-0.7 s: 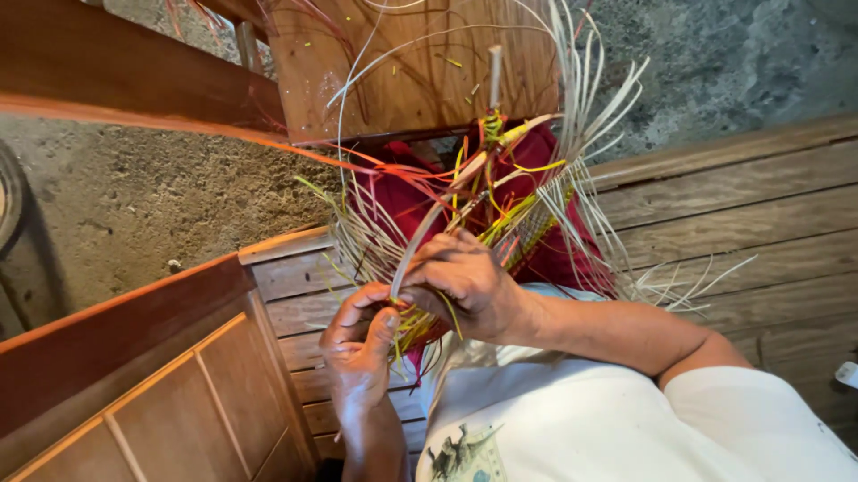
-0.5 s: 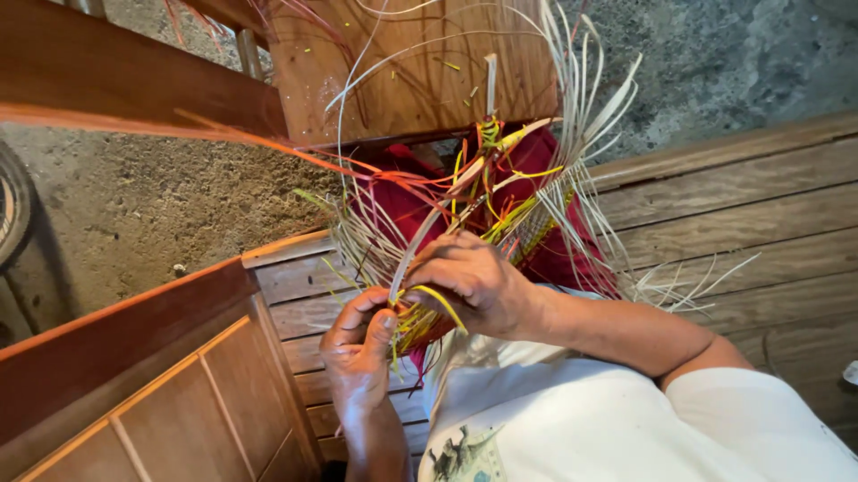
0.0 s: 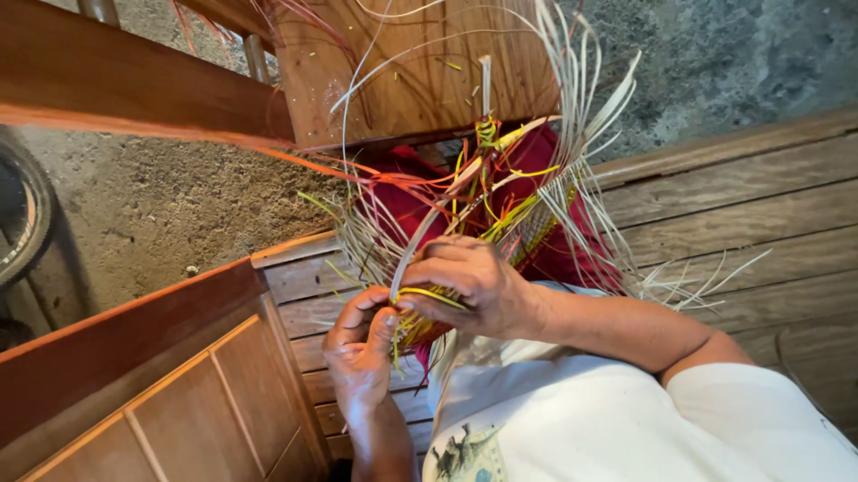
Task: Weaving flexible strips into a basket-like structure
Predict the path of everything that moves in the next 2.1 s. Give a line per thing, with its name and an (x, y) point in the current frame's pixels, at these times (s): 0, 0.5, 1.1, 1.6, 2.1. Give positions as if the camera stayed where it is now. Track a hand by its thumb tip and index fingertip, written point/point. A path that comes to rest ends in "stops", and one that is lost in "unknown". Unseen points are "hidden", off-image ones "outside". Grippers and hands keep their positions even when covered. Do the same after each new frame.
left hand: (394, 317)/(385, 293) (391, 313)/(382, 293) (373, 298)/(367, 279) (373, 284)/(352, 266) (357, 302)/(324, 275)
right hand: (407, 309)/(406, 288) (415, 301)/(407, 284) (407, 291)/(405, 281) (410, 291)/(407, 290) (415, 296)/(409, 293)

